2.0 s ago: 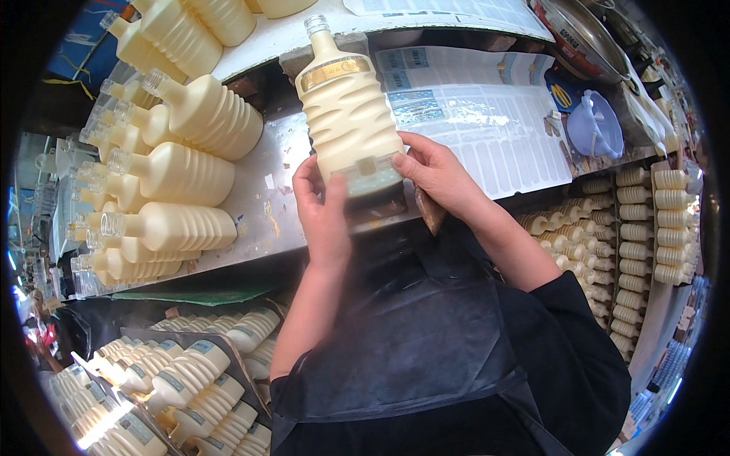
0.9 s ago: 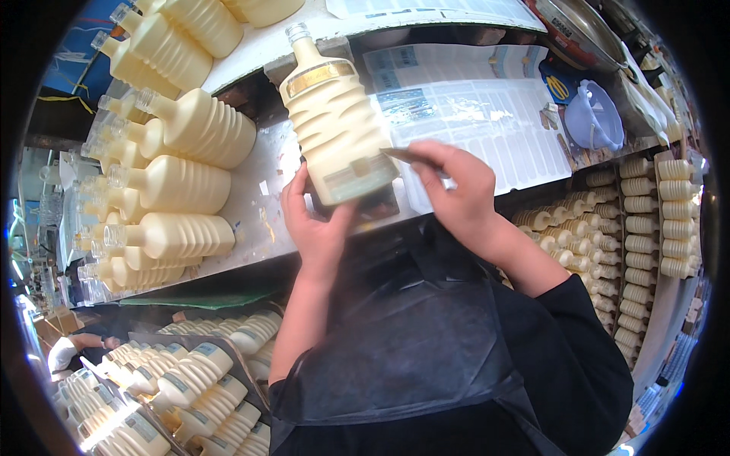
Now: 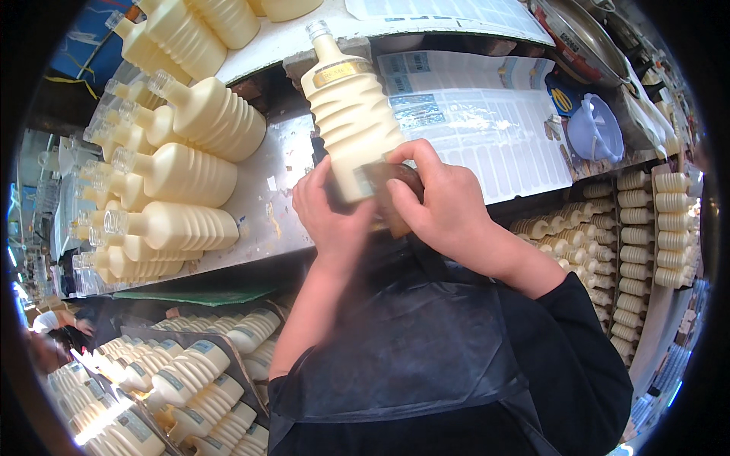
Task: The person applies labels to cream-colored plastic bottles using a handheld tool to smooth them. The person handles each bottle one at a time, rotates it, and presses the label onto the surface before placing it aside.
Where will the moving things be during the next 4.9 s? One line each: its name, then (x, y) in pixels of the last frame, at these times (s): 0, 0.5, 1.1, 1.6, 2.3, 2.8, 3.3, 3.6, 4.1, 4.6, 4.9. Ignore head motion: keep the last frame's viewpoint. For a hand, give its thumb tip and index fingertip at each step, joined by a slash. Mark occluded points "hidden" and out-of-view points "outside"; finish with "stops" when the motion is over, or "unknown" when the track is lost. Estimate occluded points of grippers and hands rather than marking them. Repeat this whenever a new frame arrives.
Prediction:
flat brown scraper: (390, 194) (401, 193) (424, 172) (378, 183) (378, 175) (417, 184) (422, 184) (402, 193) (416, 181) (387, 201) (427, 175)
left hand: (374, 195)/(329, 159) (334, 175)/(315, 162) (335, 175)/(320, 158) (383, 193)/(329, 156) (375, 189)/(333, 155) (347, 174)/(318, 158) (328, 172)/(315, 157) (329, 174)/(314, 158) (324, 173)/(318, 157) (343, 173)/(322, 160) (339, 178)/(324, 162)
right hand: (398, 181)/(403, 158) (406, 177)/(409, 158) (427, 158)/(426, 140) (389, 190)/(377, 166) (383, 192)/(383, 179) (422, 161)/(428, 150) (425, 165)/(432, 154) (410, 177)/(415, 161) (424, 166)/(428, 155) (385, 181)/(388, 165) (431, 156)/(434, 145)

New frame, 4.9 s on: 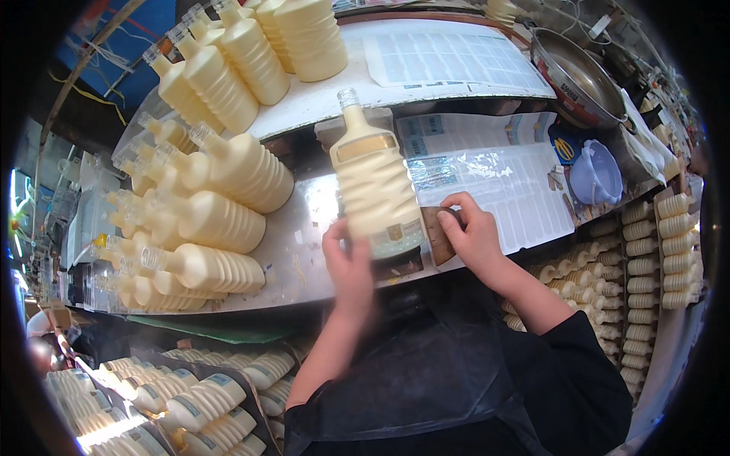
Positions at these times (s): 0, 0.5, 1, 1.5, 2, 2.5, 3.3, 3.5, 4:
flat brown scraper: (439, 234) (384, 163) (409, 199) (431, 232) (466, 185) (473, 266) (484, 241) (487, 234) hidden
narrow blue-green strip label: hidden hidden hidden hidden hidden (436, 201) (458, 252) (446, 204) (363, 160)
left hand: (360, 236)/(346, 220) (388, 258)/(343, 225) (393, 255)/(357, 214) (381, 248)/(367, 211) (383, 254)/(372, 215) (400, 258)/(369, 219) (382, 250)/(359, 215) (389, 258)/(358, 215) (332, 155)/(331, 147)
right hand: (443, 217)/(445, 206) (392, 148)/(390, 134) (371, 176)/(357, 160) (403, 180)/(390, 189) (459, 144)/(458, 139) (471, 235)/(461, 210) (473, 269)/(470, 262) (450, 199)/(453, 207) (408, 149)/(405, 146)

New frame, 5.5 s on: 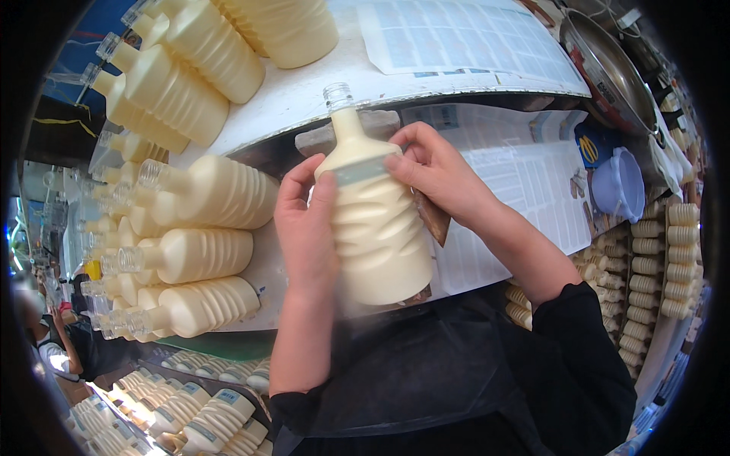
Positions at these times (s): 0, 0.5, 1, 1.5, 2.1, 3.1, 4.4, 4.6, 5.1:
flat brown scraper: (433, 218) (445, 214) (441, 216) (461, 204) (446, 223) (434, 223) (402, 118) (339, 138) (390, 157)
narrow blue-green strip label: (360, 172) (374, 169) (381, 168) (387, 167) (386, 169) (357, 176) stops
left hand: (328, 175)/(322, 158) (311, 177)/(321, 156) (341, 173)/(334, 158) (344, 198)/(319, 168) (367, 211)/(335, 173) (316, 183)/(314, 163) (286, 177)/(319, 159) (319, 171)/(325, 162) (327, 177)/(325, 164)
right hand: (385, 159)/(391, 149) (399, 149)/(393, 145) (395, 157)/(395, 146) (423, 137)/(405, 139) (418, 165)/(397, 158) (393, 157)/(388, 145) (408, 112)/(407, 85) (360, 144)/(352, 108) (400, 154)/(391, 127)

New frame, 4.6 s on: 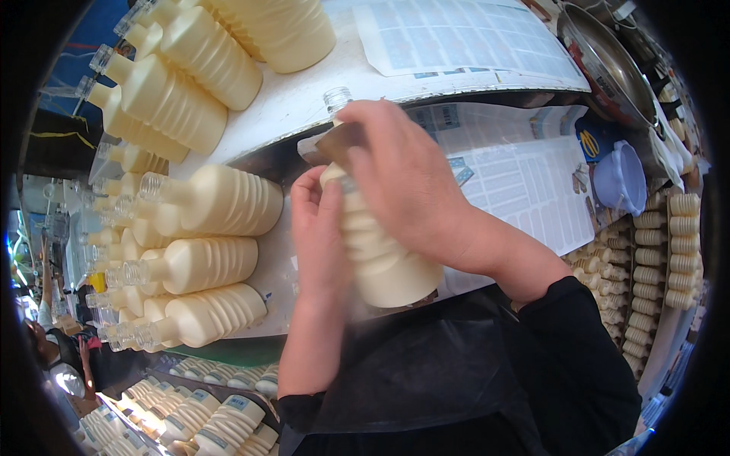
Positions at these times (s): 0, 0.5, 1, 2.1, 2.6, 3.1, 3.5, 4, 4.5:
flat brown scraper: (341, 145) (393, 162) hidden (395, 125) (388, 114) (444, 167) (423, 228) (431, 207) (376, 133)
narrow blue-green strip label: (364, 178) (362, 181) (384, 169) (370, 176) (355, 182) (354, 179) (354, 183) (363, 175) (358, 177)
left hand: (321, 177)/(327, 167) (330, 183)/(327, 170) (307, 185)/(334, 165) (318, 180)/(339, 167) (338, 207)/(304, 169) (352, 206)/(314, 162) (343, 174)/(331, 161) (337, 173)/(329, 159) (382, 232)/(330, 180)
right hand: (362, 150)/(353, 114) (404, 159)/(393, 132) (362, 237)/(341, 229) (408, 126)/(404, 91) (403, 120)/(398, 79) (443, 128)/(424, 136) (376, 163)/(371, 165) (403, 139)/(386, 157) (386, 125)/(385, 90)

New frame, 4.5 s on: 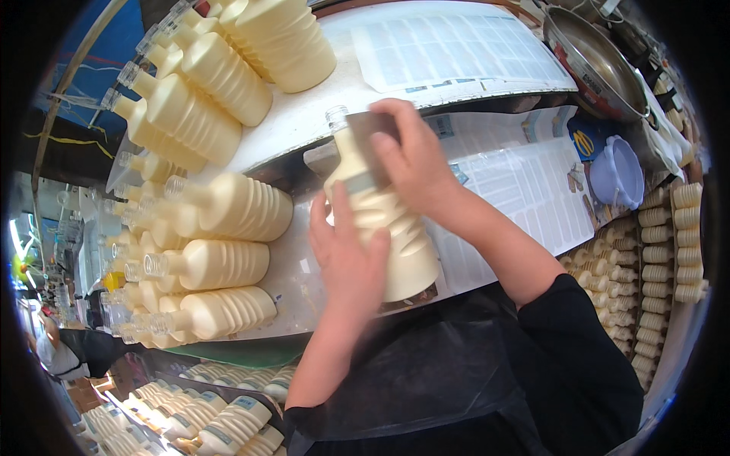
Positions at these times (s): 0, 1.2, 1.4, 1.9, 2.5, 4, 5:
flat brown scraper: (372, 142) (393, 135) (396, 128) (388, 130) (379, 133) (493, 210) (509, 311)
blue barcode label: (441, 125) hidden hidden hidden hidden (461, 142) (485, 275)
left hand: (382, 233)/(334, 186) (405, 233)/(334, 183) (403, 231)/(328, 184) (410, 226)/(351, 193) (386, 234)/(320, 184) (389, 258)/(327, 216) (366, 271)/(341, 242)
right hand: (380, 135)/(378, 104) (398, 125)/(396, 100) (402, 122)/(400, 97) (310, 151)/(308, 135) (392, 130)/(391, 104) (489, 177)/(476, 157) (496, 282)/(490, 271)

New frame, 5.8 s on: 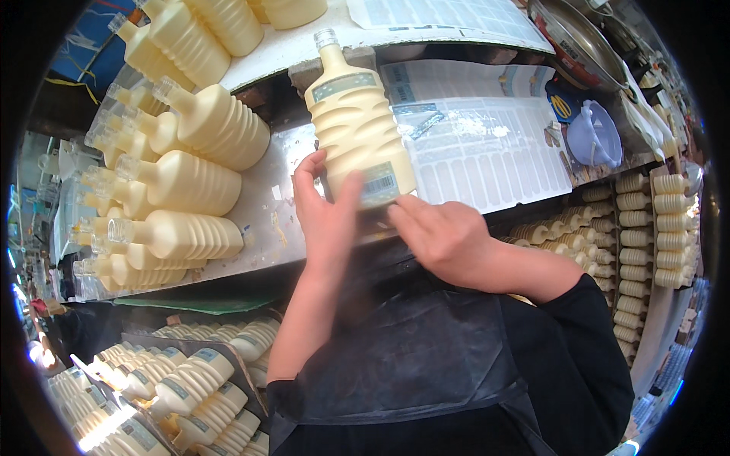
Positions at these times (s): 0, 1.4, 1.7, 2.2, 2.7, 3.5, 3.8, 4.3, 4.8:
flat brown scraper: hidden (424, 228) (436, 224) (426, 226) (427, 225) (402, 192) (389, 177) (403, 187) hidden
left hand: (354, 175)/(322, 154) (360, 194)/(320, 159) (354, 193)/(317, 159) (363, 193)/(318, 158) (364, 193)/(319, 158) (328, 184)/(313, 158) (351, 175)/(314, 153) (361, 174)/(318, 155) (329, 177)/(326, 168)
right hand: (409, 222)/(399, 203) (386, 184)/(404, 152) (391, 174)/(400, 151) (385, 183)/(402, 151) (385, 184)/(404, 149) (394, 222)/(378, 220) (404, 182)/(403, 150) (417, 202)/(410, 200) (380, 236)/(361, 222)

